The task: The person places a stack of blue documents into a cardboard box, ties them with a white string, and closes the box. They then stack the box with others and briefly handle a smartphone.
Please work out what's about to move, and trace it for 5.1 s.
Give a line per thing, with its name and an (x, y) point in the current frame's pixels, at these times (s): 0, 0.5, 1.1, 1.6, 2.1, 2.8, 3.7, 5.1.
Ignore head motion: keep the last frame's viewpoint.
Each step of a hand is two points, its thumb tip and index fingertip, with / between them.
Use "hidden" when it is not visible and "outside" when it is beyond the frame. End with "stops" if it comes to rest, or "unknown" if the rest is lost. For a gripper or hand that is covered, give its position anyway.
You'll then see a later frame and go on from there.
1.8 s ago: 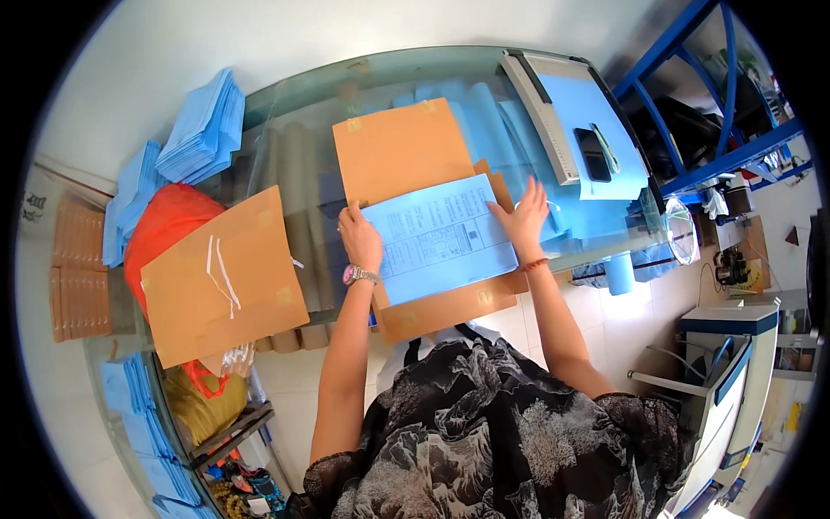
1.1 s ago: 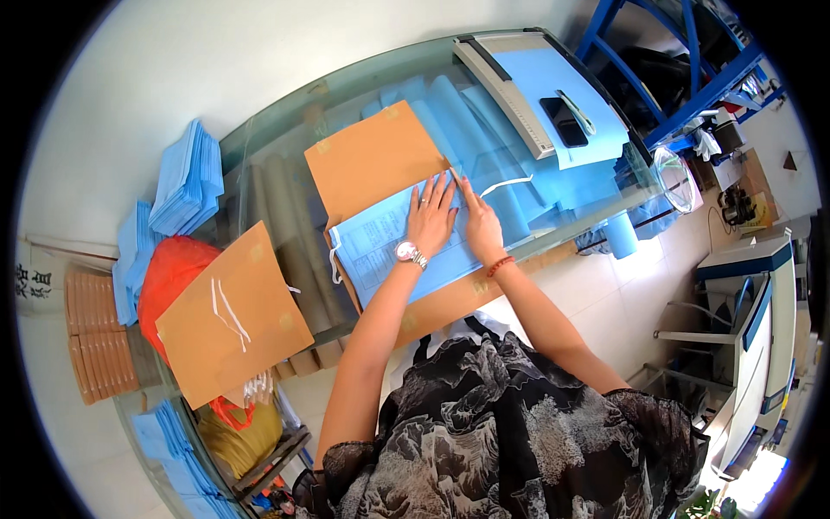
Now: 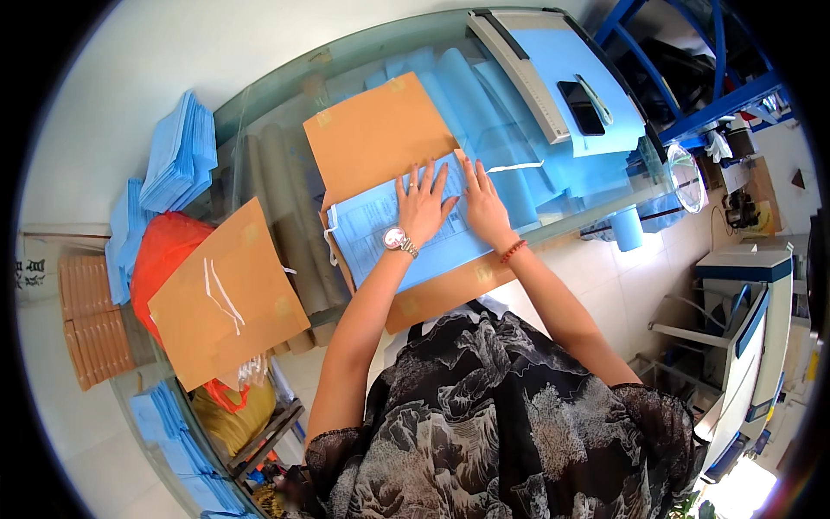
brown cardboard file box: (402, 205) (410, 201) (406, 202) (403, 204) (403, 200) (424, 191) stops
stack of blue documents: (411, 226) (419, 223) (413, 224) (413, 224) (413, 222) (433, 213) stops
white tie string: (512, 166) (512, 166) (334, 231) (363, 210) (382, 200) (450, 192) (437, 209) (481, 203)
left hand: (455, 201)/(442, 167) (412, 203)/(393, 169) (340, 236)/(340, 244) (388, 215)/(387, 217) (389, 205)/(398, 210) (435, 190)/(444, 194) (412, 198)/(427, 191) (446, 196)/(446, 179)
right hand: (466, 195)/(472, 162) (472, 196)/(476, 163) (475, 193)/(476, 160) (473, 194)/(475, 161) (467, 189)/(472, 164) (462, 198)/(464, 185) (402, 219)/(382, 200) (403, 193)/(406, 199)

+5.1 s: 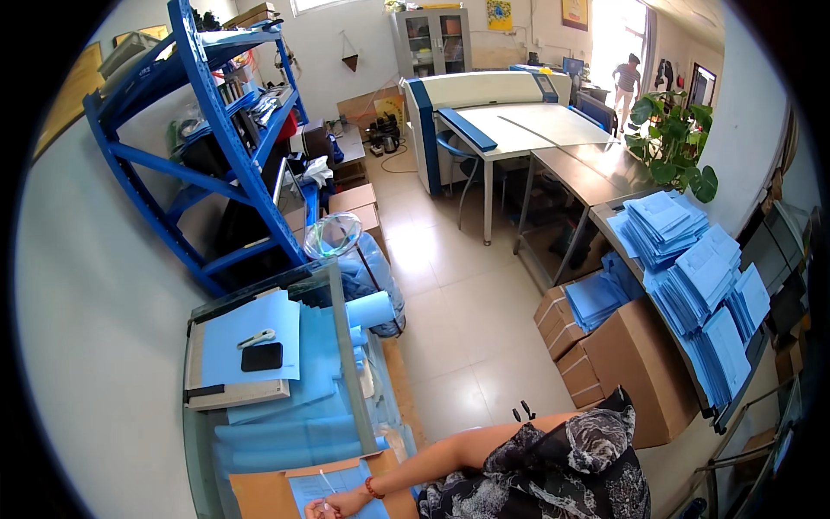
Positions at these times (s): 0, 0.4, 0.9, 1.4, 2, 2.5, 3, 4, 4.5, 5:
white tie string: (327, 493) (331, 500) (347, 515) outside outside (347, 512) (341, 501) (337, 502) (334, 490) (333, 493)
left hand: (327, 506)/(315, 501) (323, 499)/(322, 496) outside outside outside outside (342, 509)/(346, 512) (342, 503)/(344, 508) (339, 494)/(334, 495) (334, 499)/(329, 498)
right hand: outside outside (348, 518)/(360, 517) (356, 509)/(353, 511) (337, 513)/(332, 518) (346, 499)/(341, 497) (345, 498)/(336, 493) (331, 501)/(326, 492) (328, 491)/(332, 488) (320, 482)/(326, 487)

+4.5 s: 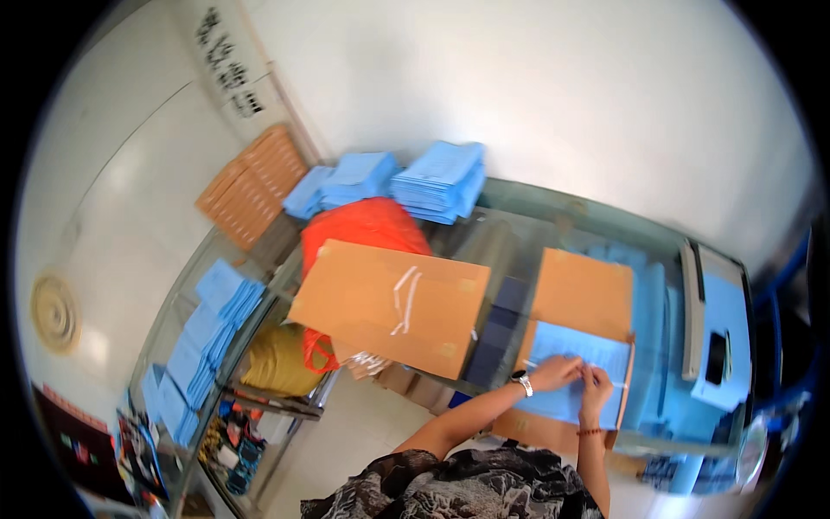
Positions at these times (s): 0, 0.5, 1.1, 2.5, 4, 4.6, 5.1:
white tie string: (584, 371) (580, 369) (578, 371) (564, 373) stops
left hand: (578, 373)/(578, 366) (575, 365)/(578, 360) (573, 363)/(577, 357) (555, 374)/(550, 372) (564, 368)/(565, 355) (564, 365)/(564, 366) (549, 362)/(560, 356)
right hand: (587, 367)/(586, 370) (598, 363)/(591, 367) (588, 361)/(585, 371) (570, 373)/(565, 372) (569, 371)/(574, 367) (575, 367)/(576, 365) (573, 378)/(575, 372)

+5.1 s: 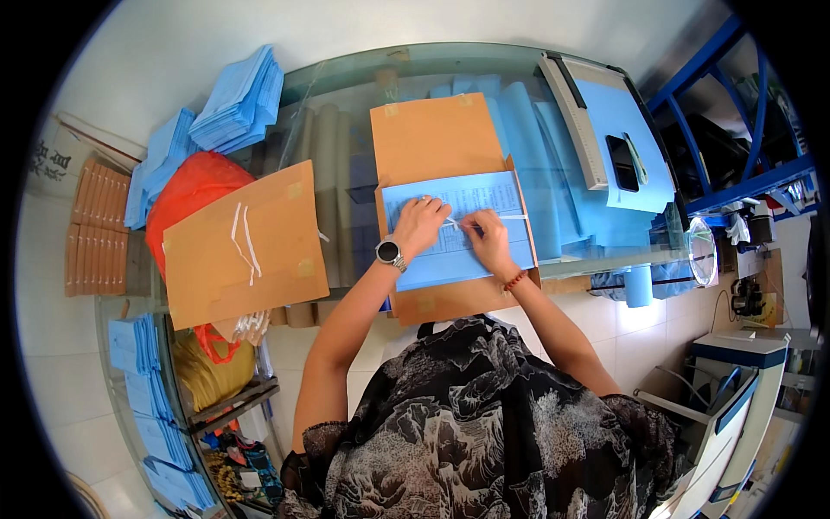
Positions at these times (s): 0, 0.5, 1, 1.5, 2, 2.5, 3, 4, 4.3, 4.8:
left hand: (433, 220)/(442, 210) (396, 210)/(375, 192) (396, 215)/(383, 191) (419, 305)/(405, 261) (402, 332)/(421, 300) (418, 308)/(411, 301) (421, 296)/(416, 283) (409, 314)/(409, 285) (404, 291)/(402, 276) (403, 279)/(386, 260)
right hand: (467, 228)/(466, 221) (515, 203)/(524, 187) (505, 213)/(518, 188) (513, 260)/(521, 226) (543, 313)/(521, 260) (529, 295)/(521, 261) (520, 280)/(521, 257) (516, 293)/(517, 262) (516, 270)/(527, 244) (514, 256)/(529, 231)

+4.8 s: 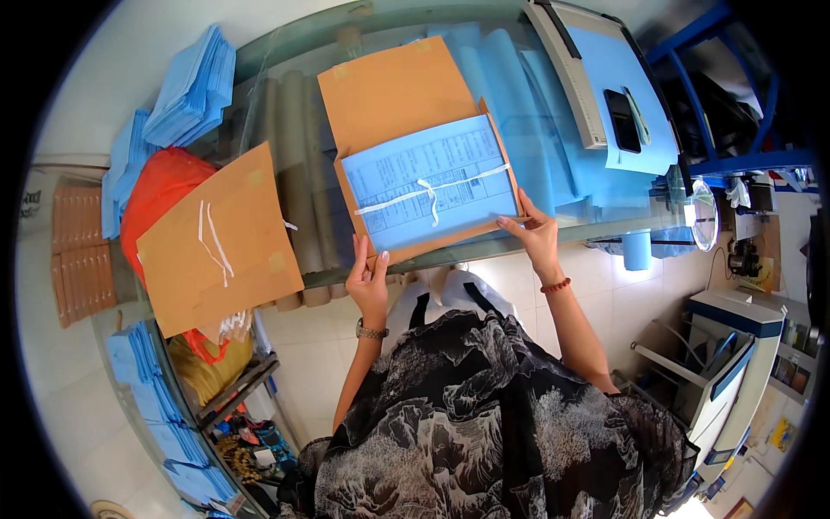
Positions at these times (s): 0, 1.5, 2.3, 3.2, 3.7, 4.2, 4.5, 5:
brown cardboard file box: (420, 160) (418, 159) (421, 185) (422, 186) (420, 185) (420, 184) (423, 184) (423, 176)
stack of blue documents: (431, 186) (427, 186) (430, 218) stops
left hand: (383, 254)/(363, 235) (388, 245)/(367, 225) (387, 278)/(367, 249) (425, 292)/(380, 243) (408, 275)/(373, 245) (400, 271)/(358, 242) (371, 231)/(366, 217) (352, 171)/(362, 163)
right hand: (502, 220)/(517, 190) (503, 202)/(516, 180) (499, 236)/(520, 200) (497, 285)/(518, 205) (499, 252)/(516, 210) (504, 236)/(511, 208) (496, 163)/(505, 141) (496, 120)/(484, 118)

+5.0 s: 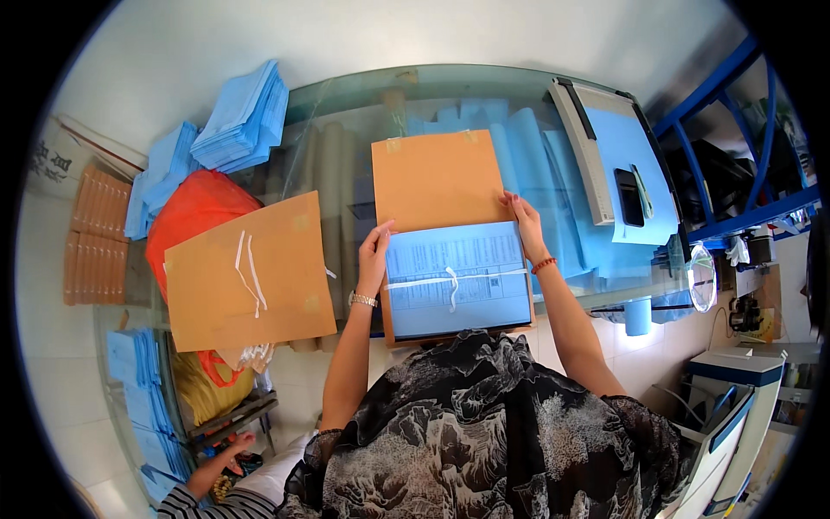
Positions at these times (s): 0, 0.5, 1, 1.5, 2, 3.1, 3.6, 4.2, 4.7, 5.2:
brown cardboard file box: (449, 243) (449, 241) (450, 237) (459, 270) (451, 274) (453, 272) (456, 274) (453, 269) stops
left hand: (386, 230)/(395, 224) (387, 226)/(396, 224) (386, 223)/(373, 199) (364, 217)/(382, 220) (399, 298)/(382, 262) (400, 333)/(393, 313) stops
right hand: (516, 196)/(505, 194) (501, 217)/(493, 199) (499, 195)/(505, 187) (519, 183)/(514, 202) (518, 267)/(518, 239) (519, 317)/(520, 295) (518, 318)/(520, 298) (515, 317)/(516, 296) (515, 322)/(512, 297) (514, 314)/(519, 290)

